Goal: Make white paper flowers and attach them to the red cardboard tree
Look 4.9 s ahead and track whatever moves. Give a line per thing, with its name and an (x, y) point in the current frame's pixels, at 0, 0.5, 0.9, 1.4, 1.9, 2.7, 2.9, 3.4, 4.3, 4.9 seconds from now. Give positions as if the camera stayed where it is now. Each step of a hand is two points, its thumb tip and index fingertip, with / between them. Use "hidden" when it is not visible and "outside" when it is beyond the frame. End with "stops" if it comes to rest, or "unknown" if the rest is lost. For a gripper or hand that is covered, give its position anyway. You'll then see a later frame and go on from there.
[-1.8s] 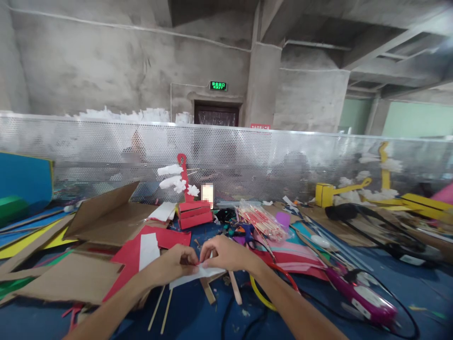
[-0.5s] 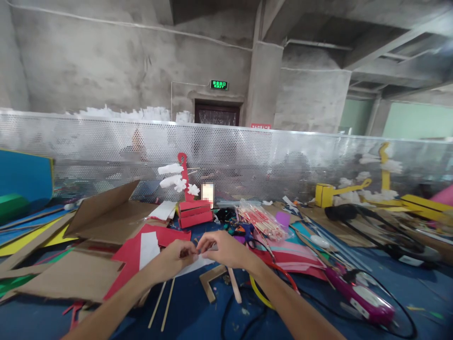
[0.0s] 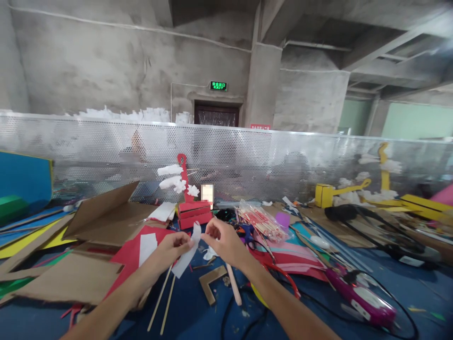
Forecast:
white paper strip: (187, 253) (198, 255) (200, 257) (198, 259) (195, 260) (197, 256) stops
left hand: (197, 241)/(190, 249) (201, 250)/(195, 253) (201, 253)/(192, 258) (200, 249)/(189, 256) (198, 247)/(191, 254) (197, 249)/(193, 254) (197, 246)/(193, 252) stops
right hand: (203, 237)/(207, 236) (199, 247)/(203, 240) (199, 248)/(202, 243) (198, 248)/(201, 245) (194, 256)/(199, 249) (199, 254)/(199, 249) (198, 250)/(199, 249) (197, 247)/(199, 246) stops

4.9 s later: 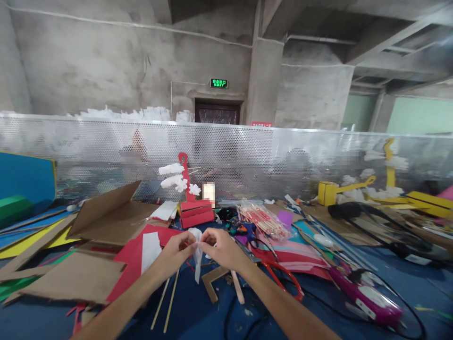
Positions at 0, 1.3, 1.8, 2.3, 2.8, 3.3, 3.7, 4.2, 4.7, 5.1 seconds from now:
white paper strip: (198, 253) (204, 256) (196, 235) (195, 238) (198, 250) (199, 249) (196, 254) (197, 253) (204, 255) (200, 253)
left hand: (200, 243)/(194, 249) (200, 242)/(197, 241) (193, 233)/(191, 239) (196, 240)/(193, 234) (198, 241)/(195, 238) (199, 243)/(194, 233) (199, 242)/(195, 232) (201, 248)/(198, 238) (202, 249)/(198, 249) (200, 245)/(196, 249)
right hand: (201, 245)/(201, 246) (199, 252)/(203, 239) (207, 236)/(208, 229) (198, 253)/(201, 243) (196, 257)/(200, 248) (200, 245)/(200, 249) stops

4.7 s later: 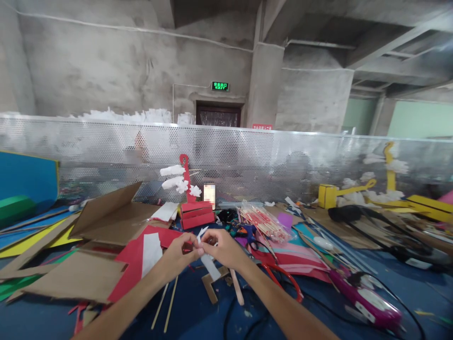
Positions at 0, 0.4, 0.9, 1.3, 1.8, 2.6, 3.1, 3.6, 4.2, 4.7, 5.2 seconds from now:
white paper strip: (205, 256) (201, 254) (199, 251) (198, 251) (202, 252) (196, 252) (197, 254) stops
left hand: (202, 250)/(199, 250) (200, 246)/(196, 249) (198, 242)/(197, 247) (198, 240)/(196, 245) (201, 247)/(198, 248) (199, 242)/(198, 248) (199, 244)/(200, 250) (200, 248)/(197, 249) (198, 244)/(197, 249) stops

